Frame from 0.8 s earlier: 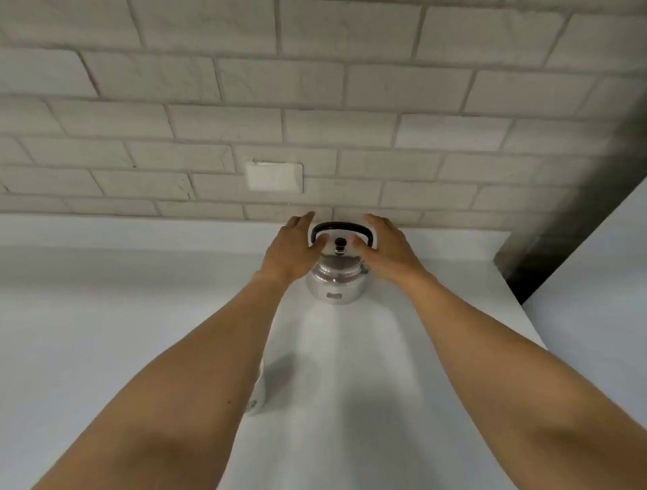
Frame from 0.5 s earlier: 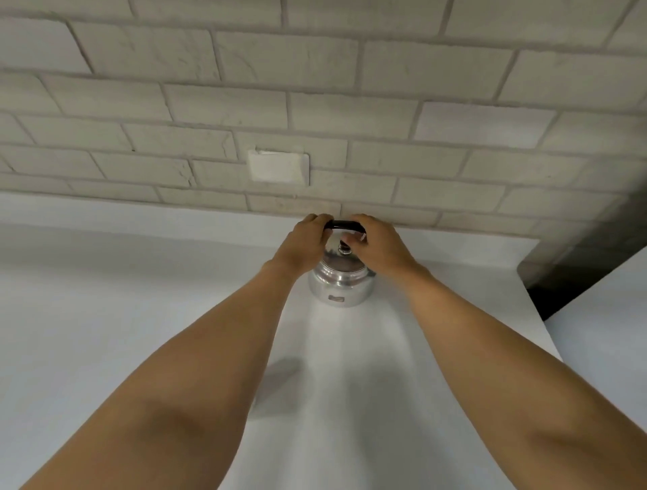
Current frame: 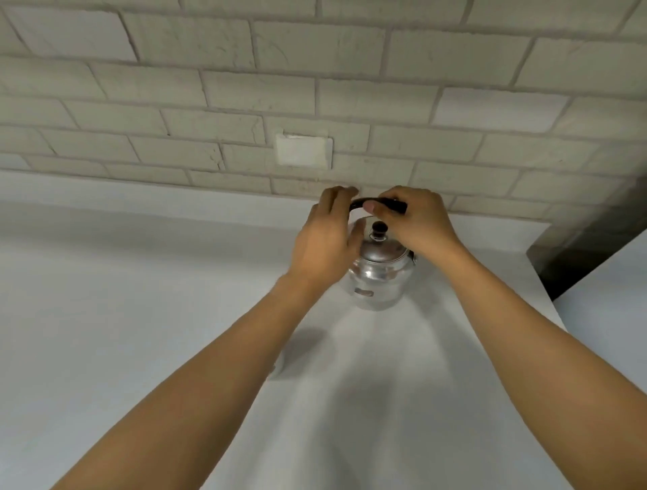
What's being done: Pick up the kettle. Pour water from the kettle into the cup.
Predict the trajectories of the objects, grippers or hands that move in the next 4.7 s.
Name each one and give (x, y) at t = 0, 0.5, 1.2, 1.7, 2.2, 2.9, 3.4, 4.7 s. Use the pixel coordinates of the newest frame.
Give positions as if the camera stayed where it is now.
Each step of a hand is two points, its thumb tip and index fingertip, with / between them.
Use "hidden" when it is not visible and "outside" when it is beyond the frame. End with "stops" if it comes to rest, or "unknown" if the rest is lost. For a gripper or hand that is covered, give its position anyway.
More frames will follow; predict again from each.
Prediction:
silver kettle with black handle: (379, 266) (381, 330) (361, 346) (360, 341) (366, 337) (367, 332) (361, 330) (350, 329)
left hand: (360, 222)/(356, 195) (390, 337)/(360, 275) (359, 345)/(329, 293) (350, 333)/(319, 286) (350, 324)/(333, 280) (345, 319)/(334, 281) (334, 317)/(332, 285) (309, 321)/(317, 286)
right hand: (366, 202)/(373, 205) (363, 254)/(371, 252) (274, 294)/(288, 268) (249, 291)/(260, 261) (247, 290)/(258, 264) (237, 288)/(245, 255) (227, 287)/(234, 255) (217, 290)/(229, 257)

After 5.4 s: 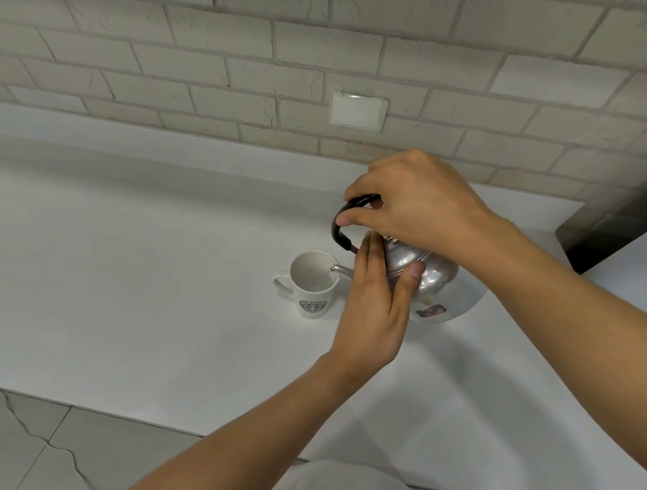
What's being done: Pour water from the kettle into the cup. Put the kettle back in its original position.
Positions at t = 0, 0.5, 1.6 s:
silver kettle with black handle: (423, 265) (421, 276) (407, 213)
left hand: (411, 256)/(394, 224) (427, 281)/(404, 237) (389, 161)/(394, 156)
right hand: (332, 209)/(338, 189) (404, 210)/(411, 191) (447, 179)/(443, 161)

